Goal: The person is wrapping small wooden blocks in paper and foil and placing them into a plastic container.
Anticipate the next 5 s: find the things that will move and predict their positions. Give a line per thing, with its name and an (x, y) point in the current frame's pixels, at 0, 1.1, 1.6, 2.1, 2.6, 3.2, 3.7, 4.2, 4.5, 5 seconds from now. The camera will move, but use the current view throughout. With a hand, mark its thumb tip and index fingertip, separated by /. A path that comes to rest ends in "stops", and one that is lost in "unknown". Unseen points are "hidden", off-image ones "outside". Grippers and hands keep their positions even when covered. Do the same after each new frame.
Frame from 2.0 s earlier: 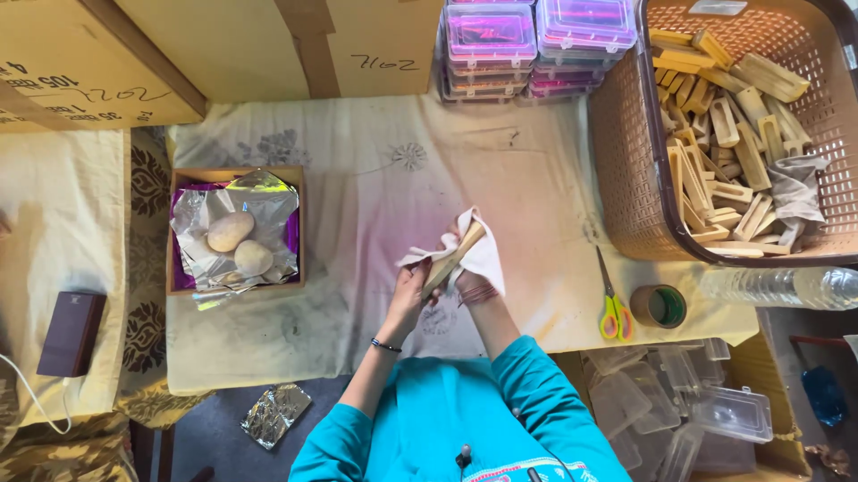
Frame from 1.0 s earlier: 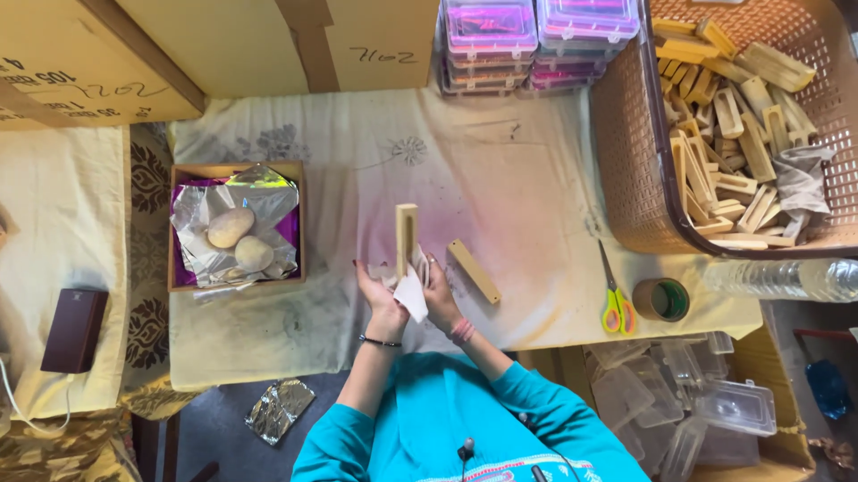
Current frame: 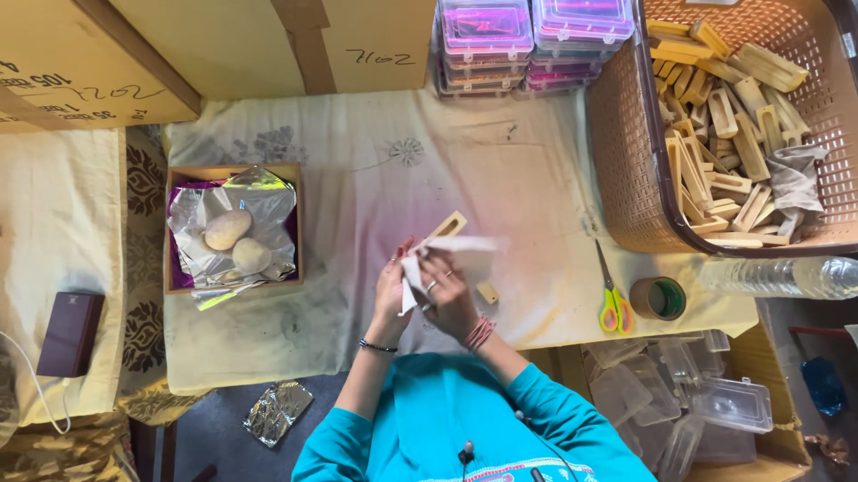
slotted wooden block: (440, 236) (457, 246) (442, 259) (399, 232) (452, 253) (440, 249) (415, 233) (417, 233) (425, 234) (441, 254)
white wiping cloth: (432, 261) (452, 240) (450, 241) (397, 271) (490, 219) (466, 220) (484, 241) (485, 247) (484, 228) (474, 205)
left hand: (401, 254)/(412, 239) (430, 262)/(443, 279) (423, 268)/(434, 277) (376, 263)/(400, 256) (419, 257)/(439, 258) (412, 255)/(434, 249) (384, 250)/(405, 247) (387, 251)/(406, 251) (396, 252)/(414, 245) (417, 259)/(434, 249)
right hand: (419, 288)/(415, 264) (490, 209)/(469, 208) (484, 212)/(472, 211) (399, 283)/(412, 255) (490, 213)/(491, 198) (460, 230)/(465, 208) (503, 240)/(496, 216) (505, 240)/(489, 225) (486, 242)/(503, 209) (456, 224)/(446, 205)

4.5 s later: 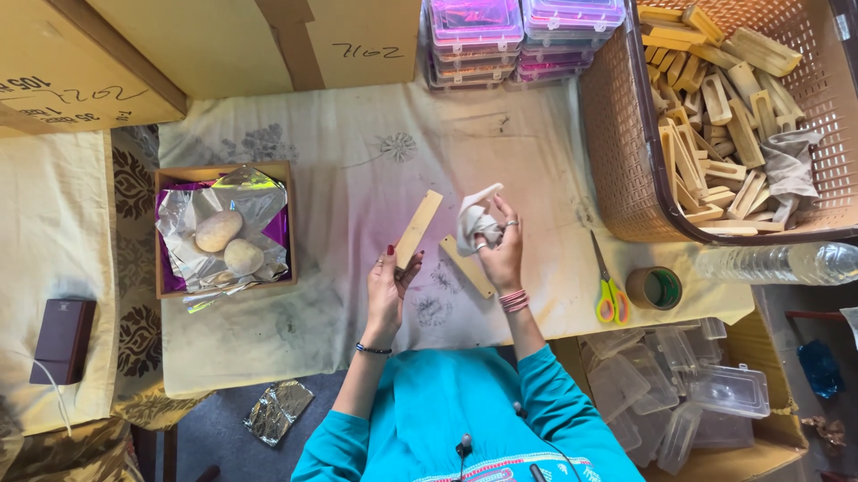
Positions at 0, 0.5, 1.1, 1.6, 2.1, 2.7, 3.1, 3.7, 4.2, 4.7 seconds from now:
slotted wooden block: (417, 229) (433, 248) (456, 249) (450, 254) (409, 266) (398, 259) (416, 256) (416, 270) (387, 265) (420, 217)
white wiping cloth: (476, 221) (465, 197) (470, 214) (439, 241) (434, 255) (418, 255) (442, 235) (446, 239) (423, 278) (411, 250)
left hand: (388, 248)/(406, 240) (410, 254)/(427, 244) (422, 262)/(440, 257) (425, 262)/(443, 270) (399, 256)/(441, 269) (363, 251)/(405, 240) (388, 253)/(413, 236) (398, 256)/(411, 254) (372, 252)/(364, 238) (391, 254)/(419, 240)
right hand: (479, 235)/(495, 201) (447, 218)/(437, 199) (491, 198)/(481, 198) (467, 227)/(447, 232) (432, 256)/(429, 242) (414, 265)/(422, 244) (434, 248)/(434, 225) (408, 272)/(408, 243) (428, 274)/(425, 262) (411, 268)/(410, 234)

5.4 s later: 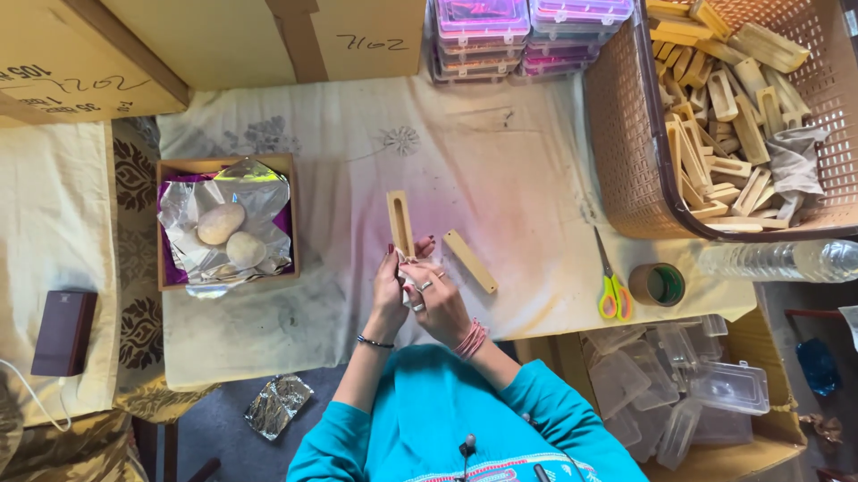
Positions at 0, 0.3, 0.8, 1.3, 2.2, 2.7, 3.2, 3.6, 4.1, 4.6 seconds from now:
slotted wooden block: (401, 228) (407, 226) (440, 231) (408, 241) (449, 248) (387, 234) (399, 232) (410, 259) (409, 251) (416, 253)
white wiping cloth: (409, 281) (427, 248) (444, 246) (464, 275) (471, 264) (422, 262) (439, 220) (421, 219) (420, 230) (420, 208)
left hand: (393, 247)/(415, 239) (404, 246)/(413, 230) (432, 255)/(435, 238) (434, 258)/(416, 247) (484, 287)/(443, 240) (415, 269)/(384, 230) (402, 250)/(407, 240) (386, 257)/(419, 274) (383, 248)/(418, 270) (408, 265)/(415, 248)
right hand: (411, 281)/(409, 260) (445, 250)/(451, 221) (467, 224)/(459, 216) (497, 240)/(470, 245) (504, 240)/(465, 236) (438, 265)/(427, 255) (448, 228)/(445, 228) (421, 248)/(414, 226) (424, 240)/(423, 232) (414, 244)/(410, 219)

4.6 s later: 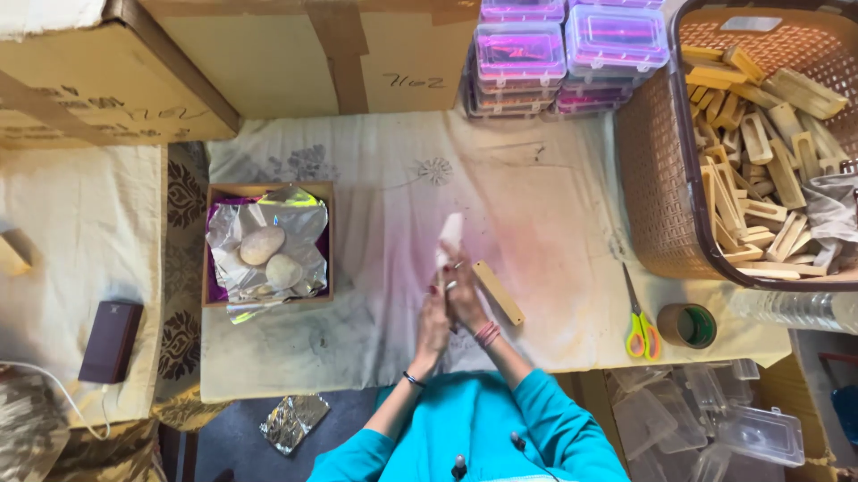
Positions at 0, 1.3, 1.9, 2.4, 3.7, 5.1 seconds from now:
slotted wooden block: (444, 281) (444, 235) (457, 285) (451, 235) (439, 272) (458, 269)
white wiping cloth: (450, 238) (446, 240) (482, 243) (429, 253) (447, 258) (449, 260)
left hand: (436, 293)/(442, 276) (442, 265)/(437, 236) (439, 277)/(458, 280) (399, 251)/(401, 250) (420, 269)/(428, 261) (452, 288)/(448, 282)
right hand: (442, 274)/(440, 248) (454, 254)/(451, 235) (512, 233)/(480, 223) (444, 270)/(439, 262) (456, 268)/(461, 246) (471, 264)/(463, 256)

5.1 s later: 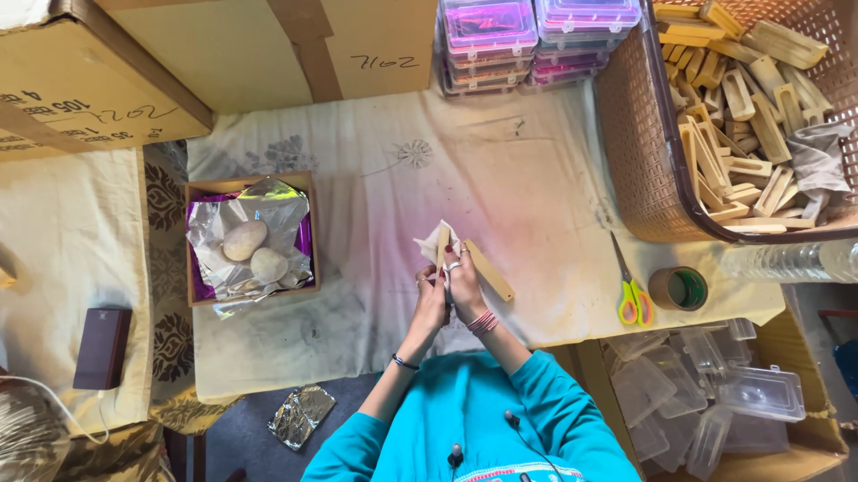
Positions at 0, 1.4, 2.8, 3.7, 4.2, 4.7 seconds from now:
slotted wooden block: (442, 253) (454, 259) (431, 223) (424, 227) (430, 268) (447, 272)
white wiping cloth: (433, 245) (453, 237) (417, 241) (410, 263) (451, 241) (437, 246)
left hand: (438, 272)/(434, 267) (445, 270)/(451, 287) (424, 240)/(426, 246) (371, 247)/(414, 240) (452, 265)/(440, 250) (456, 282)/(448, 264)
right hand: (454, 247)/(447, 240) (481, 237)/(457, 230) (433, 252)/(437, 227) (436, 248)/(423, 246) (464, 231)/(442, 237) (453, 240)/(452, 234)

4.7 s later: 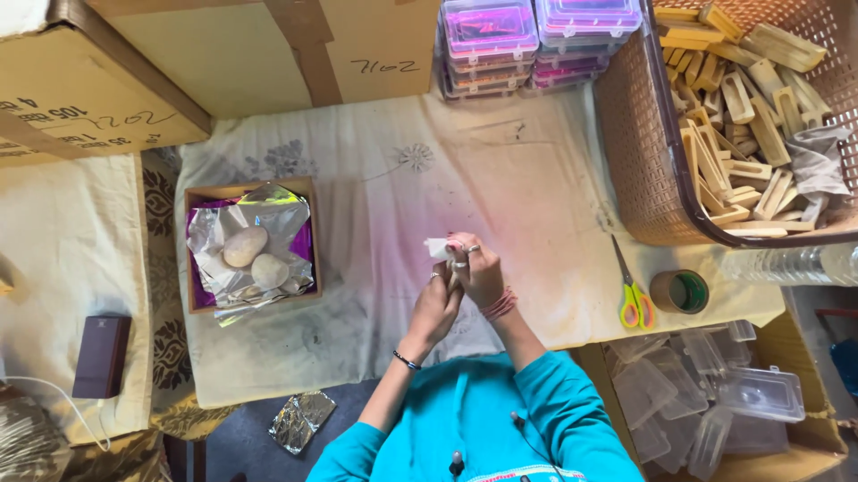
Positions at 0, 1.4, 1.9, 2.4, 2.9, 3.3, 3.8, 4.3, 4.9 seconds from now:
slotted wooden block: (449, 274) (363, 234) stops
slotted wooden block: hidden (431, 227) (420, 258) (430, 264) (427, 235) (438, 241) (444, 264) (448, 270) (399, 235)
white wiping cloth: (440, 249) (423, 222) (433, 218) (456, 230) (425, 224) (433, 229) (444, 219) (459, 225) (413, 261)
left hand: (459, 285)/(450, 266) (417, 246)/(434, 246) (393, 250)/(423, 274) (412, 253)/(434, 253) (411, 244)/(425, 241) (429, 256)/(438, 250) (430, 265)/(434, 249) (435, 285)/(442, 261) (404, 262)/(421, 254)
right hand: (455, 243)/(455, 237) (430, 261)/(421, 231) (435, 250)/(432, 235) (442, 247)/(444, 230) (438, 260)/(438, 242) (444, 247)/(442, 228) (438, 225)/(446, 208) (467, 207)/(447, 213) (435, 243)/(419, 242)

